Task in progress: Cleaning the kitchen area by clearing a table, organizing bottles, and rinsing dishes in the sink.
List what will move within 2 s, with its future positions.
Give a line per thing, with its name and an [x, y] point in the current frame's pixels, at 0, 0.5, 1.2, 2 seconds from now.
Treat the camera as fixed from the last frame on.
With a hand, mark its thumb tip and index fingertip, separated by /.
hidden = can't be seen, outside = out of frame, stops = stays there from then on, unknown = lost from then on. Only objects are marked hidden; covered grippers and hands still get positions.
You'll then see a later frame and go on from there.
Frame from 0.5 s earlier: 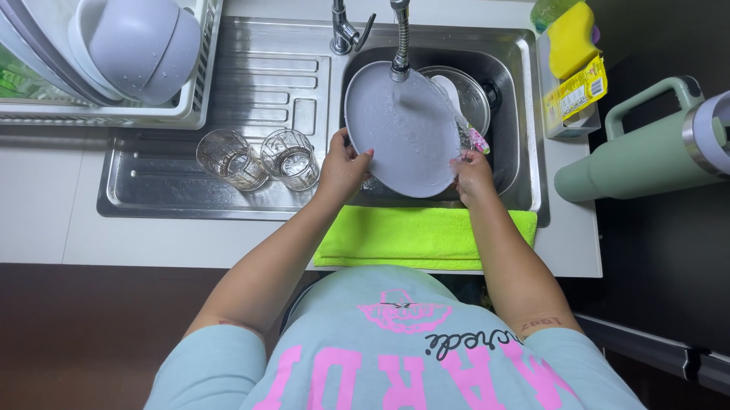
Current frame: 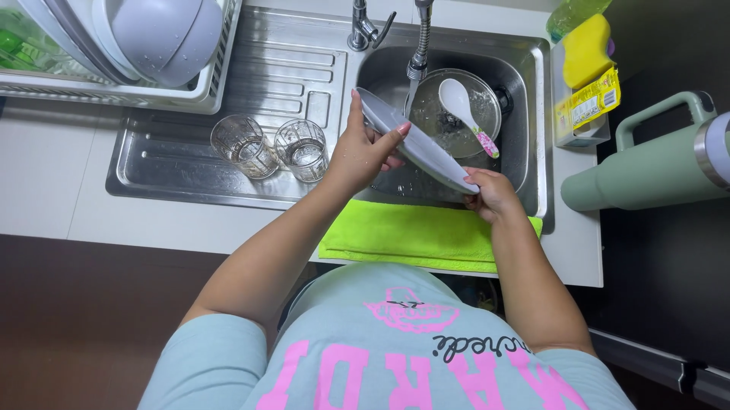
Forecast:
lavender plate: [415, 142] [401, 133] [301, 92] [306, 84]
clear drinking glass: [302, 150] [297, 152] [284, 182] [251, 166]
white rice spoon with floral handle: [469, 117] [469, 117] [469, 117] [432, 128]
left hand: [403, 130]/[349, 90] [314, 180]/[286, 144] [274, 210]/[265, 190] [335, 191]/[324, 167]
right hand: [466, 178]/[457, 170] [445, 178]/[444, 183] [361, 119]/[379, 105] [436, 148]/[439, 133]

